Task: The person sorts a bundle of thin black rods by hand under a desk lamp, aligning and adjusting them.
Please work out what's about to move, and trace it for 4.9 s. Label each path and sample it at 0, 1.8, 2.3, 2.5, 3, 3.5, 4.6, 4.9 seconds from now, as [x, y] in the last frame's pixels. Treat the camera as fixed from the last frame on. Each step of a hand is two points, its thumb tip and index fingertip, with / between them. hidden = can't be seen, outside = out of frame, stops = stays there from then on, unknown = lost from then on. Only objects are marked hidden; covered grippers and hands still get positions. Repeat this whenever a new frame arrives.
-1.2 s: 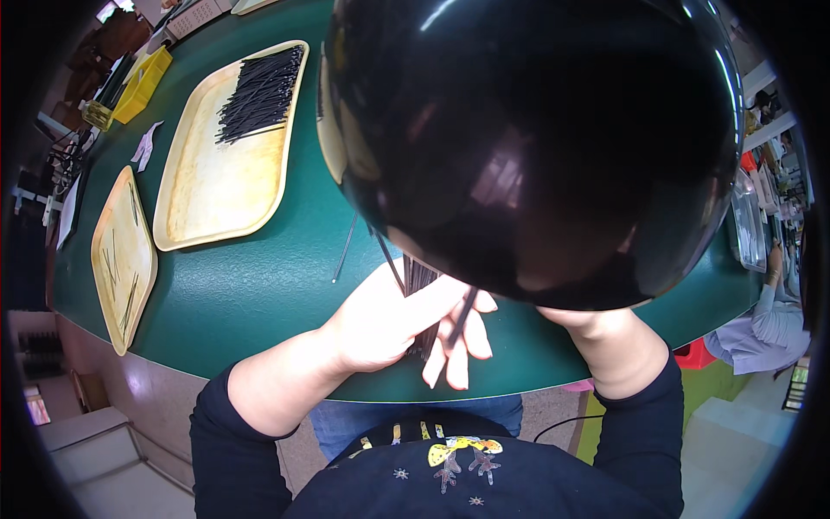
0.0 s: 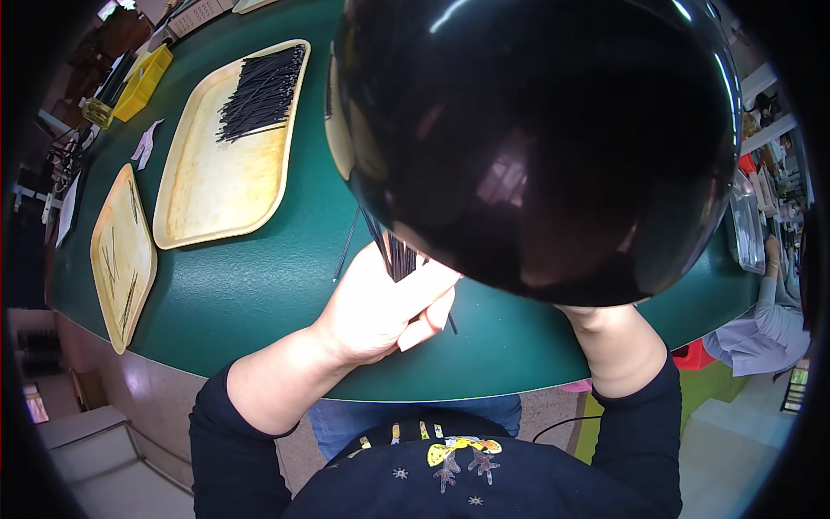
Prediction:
small bundle of thin black rods: [399, 262] [401, 258] [387, 246] [380, 251] [379, 253] [381, 252] [396, 254] [395, 254]
left hand: [454, 268]/[434, 318] [449, 263]/[438, 310] [436, 259]/[435, 289] [428, 260]/[425, 283] [427, 256]/[429, 275] [428, 253]/[425, 268] [440, 266]/[447, 301] [437, 254]/[454, 286]
right hand: [508, 236]/[516, 178] [512, 250]/[500, 205] [496, 257]/[511, 207] [486, 240]/[496, 209] [482, 239]/[495, 195] [480, 258]/[500, 191] [511, 287]/[493, 264] [505, 260]/[498, 221]

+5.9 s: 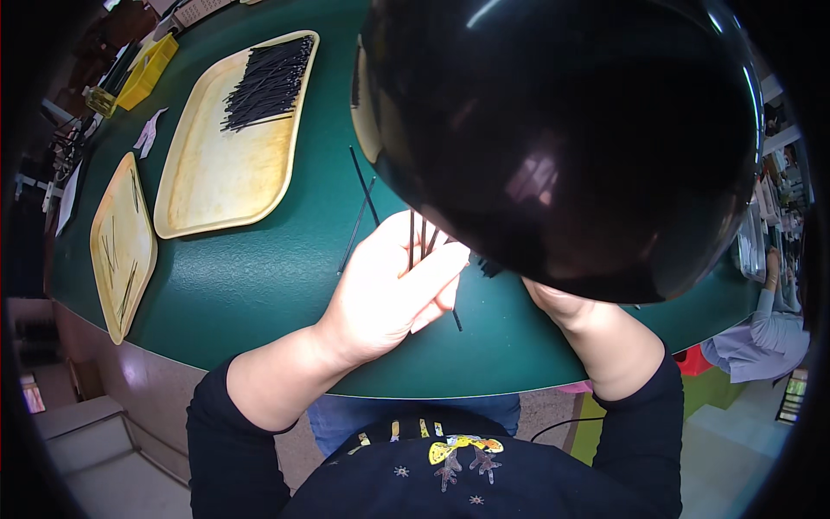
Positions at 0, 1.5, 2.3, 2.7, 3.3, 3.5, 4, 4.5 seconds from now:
small bundle of thin black rods: [423, 244] [422, 244] [426, 244] [415, 240] [406, 238] [408, 240] [405, 231] [419, 242]
left hand: [455, 258]/[449, 268] [455, 249]/[444, 249] [434, 237]/[445, 267] [445, 255]/[442, 264] [443, 238]/[437, 259] [443, 246]/[431, 261] [432, 232]/[431, 246] [454, 256]/[447, 266]
right hand: [501, 247]/[506, 202] [504, 242]/[496, 220] [528, 253]/[521, 216] [495, 258]/[493, 244] [512, 244]/[510, 232] [508, 261]/[506, 247] [515, 258]/[515, 255] [527, 258]/[523, 231]

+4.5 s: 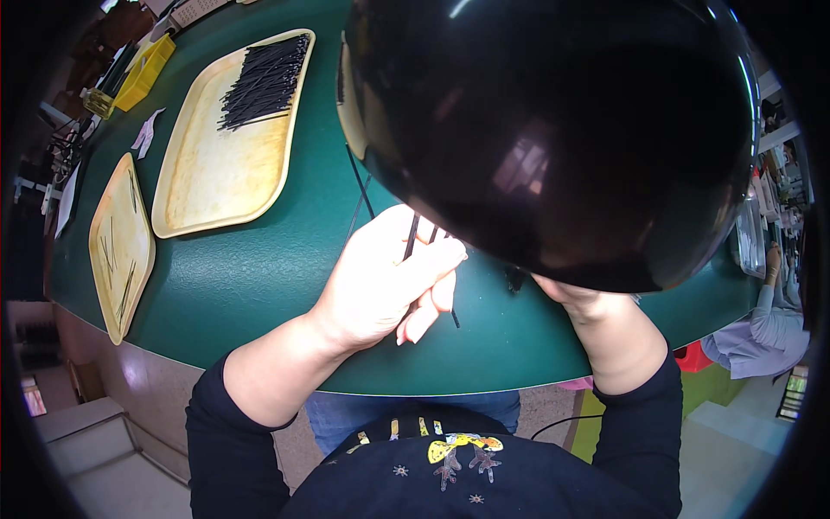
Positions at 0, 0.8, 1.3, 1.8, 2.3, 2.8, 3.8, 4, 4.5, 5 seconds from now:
small bundle of thin black rods: [418, 237] [417, 235] [424, 241] [438, 252] [417, 308] [418, 306] [411, 291] [414, 295] [416, 308] [515, 255]
left hand: [452, 251]/[446, 261] [450, 238]/[451, 255] [450, 245]/[458, 262] [459, 262]/[465, 294] [451, 256]/[456, 270] [444, 242]/[457, 269] [427, 236]/[438, 273] [430, 238]/[442, 276] [446, 256]/[445, 257] [463, 253]/[478, 270]
right hand: [527, 253]/[522, 226] [519, 267]/[515, 203] [476, 265]/[475, 254] [507, 246]/[494, 227] [549, 224]/[549, 172] [491, 240]/[494, 202] [507, 233]/[506, 218] [483, 253]/[481, 228] [496, 243]/[496, 216] [508, 194]/[487, 226]

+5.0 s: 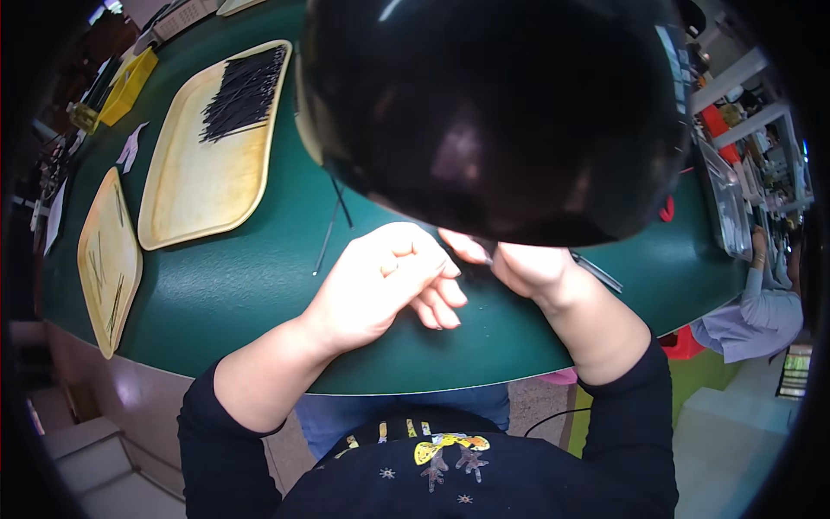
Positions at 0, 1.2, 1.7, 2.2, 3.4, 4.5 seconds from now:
small bundle of thin black rods: [488, 250] [568, 115] hidden hidden hidden hidden
thick bundle of thin black rods: hidden hidden hidden [250, 110] [188, 147] [382, 244]
slim metal hand tool: hidden hidden hidden [503, 213] [482, 198] [477, 247]
left hand: [434, 251]/[452, 267] [433, 262]/[430, 273] [298, 244]/[295, 243] [227, 138]/[237, 94] [221, 130]/[221, 131] [440, 252]/[435, 269]
right hand: [478, 191]/[458, 224] [529, 145]/[518, 124] [552, 100]/[538, 89] [508, 197]/[491, 188] [485, 191]/[459, 178] [474, 221]/[454, 206]

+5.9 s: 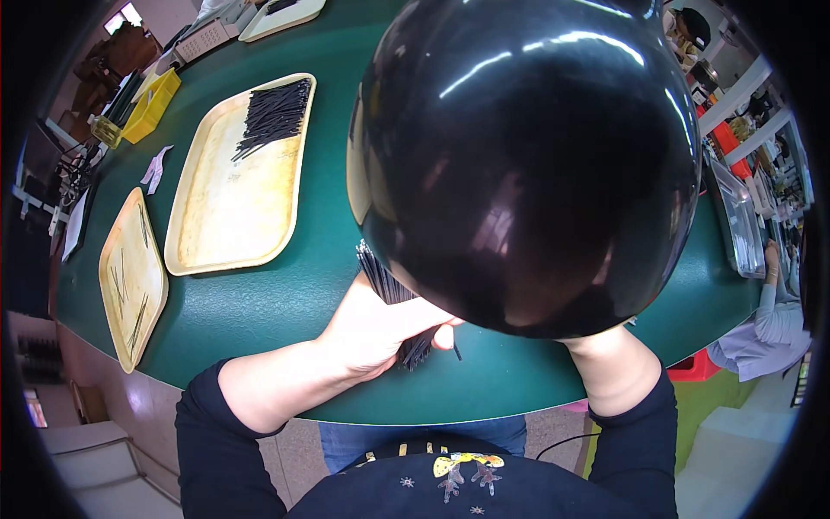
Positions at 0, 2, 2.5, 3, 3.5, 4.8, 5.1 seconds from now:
thick bundle of thin black rods: [399, 301] [410, 320] [406, 314] [410, 321] [404, 315] [402, 296] [415, 301]
left hand: [448, 310]/[450, 316] [449, 313]/[455, 314] [436, 311]/[448, 310] [458, 315]/[475, 322] [438, 315]/[445, 316] [460, 305]/[456, 316] [469, 303]/[462, 318]
right hand: [487, 318]/[511, 196] [483, 295]/[497, 191] [528, 281]/[509, 195] [484, 301]/[485, 208] [486, 307]/[496, 211] [569, 227]/[504, 141] [587, 152]/[501, 105]

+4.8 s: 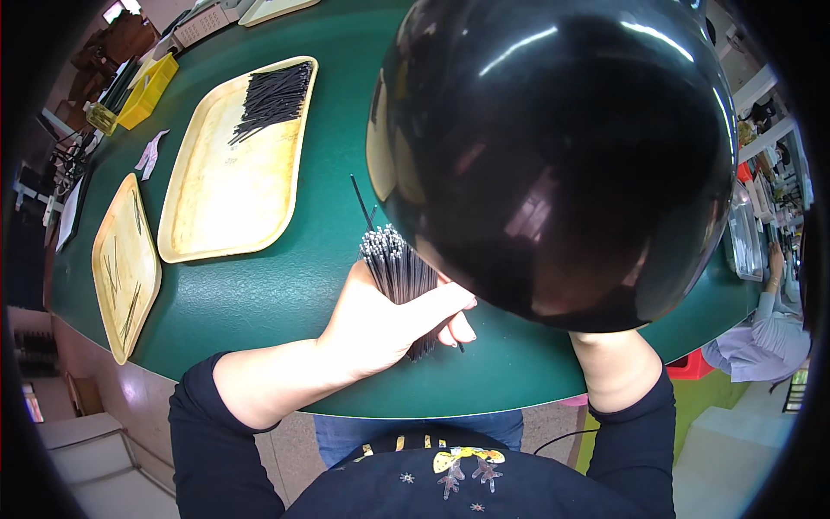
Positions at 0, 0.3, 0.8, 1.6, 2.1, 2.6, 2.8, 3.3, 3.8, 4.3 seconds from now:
thick bundle of thin black rods: [406, 285] [420, 290] [452, 325] [406, 283] [414, 295] [406, 292] [408, 290] [421, 304] [407, 291] [407, 291]
left hand: [467, 295]/[462, 307] [476, 294]/[467, 309] [501, 363]/[491, 360] [463, 293]/[464, 299] [460, 308]/[465, 317] [455, 307]/[467, 311] [458, 303]/[469, 307] [472, 309]/[482, 323] [454, 300]/[455, 306] [452, 300]/[458, 311]
right hand: [592, 217]/[521, 127] [613, 141]/[519, 90] [500, 148]/[442, 82] [635, 172]/[545, 84] [627, 170]/[546, 81] [625, 195]/[552, 96] [619, 197]/[548, 96] [605, 206]/[540, 99] [599, 217]/[541, 106] [589, 221]/[536, 106]

